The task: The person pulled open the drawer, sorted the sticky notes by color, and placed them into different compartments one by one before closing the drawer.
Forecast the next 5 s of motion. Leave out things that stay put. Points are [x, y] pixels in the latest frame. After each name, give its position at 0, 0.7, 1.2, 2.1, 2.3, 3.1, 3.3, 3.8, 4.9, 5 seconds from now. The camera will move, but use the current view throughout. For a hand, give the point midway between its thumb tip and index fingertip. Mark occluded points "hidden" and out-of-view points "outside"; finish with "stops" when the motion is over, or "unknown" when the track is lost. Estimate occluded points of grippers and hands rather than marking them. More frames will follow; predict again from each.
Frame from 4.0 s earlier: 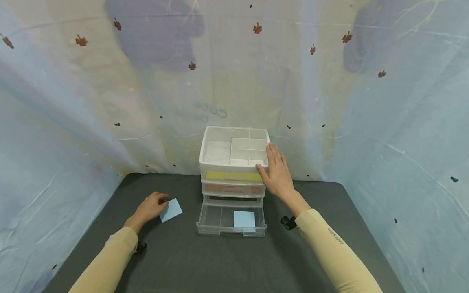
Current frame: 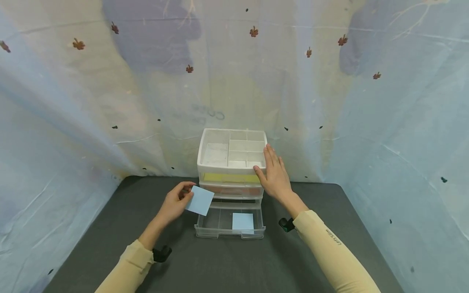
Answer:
light blue sticky note pad: [199, 200] [215, 209] [218, 213] [219, 218] stops
left hand: [191, 190] [208, 200] [214, 205] [213, 213] [213, 214] [213, 218] [213, 218] [213, 212] [220, 218] [222, 221]

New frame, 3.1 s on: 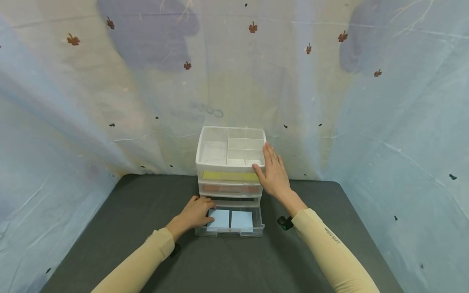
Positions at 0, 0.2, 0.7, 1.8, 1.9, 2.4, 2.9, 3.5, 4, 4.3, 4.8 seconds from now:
left hand: [212, 217] [212, 217] [212, 211] [219, 217] [221, 220] [227, 232] [228, 237] [226, 234] [226, 232] [227, 228] [227, 224]

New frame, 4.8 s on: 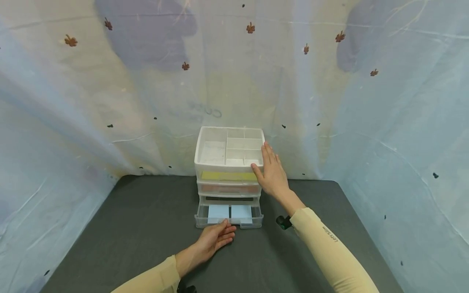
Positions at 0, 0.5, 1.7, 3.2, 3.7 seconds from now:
clear plastic drawer: [229, 216] [229, 212] [229, 206] [230, 201] [230, 200]
left hand: [226, 224] [225, 219] [225, 209] [227, 201] [223, 202]

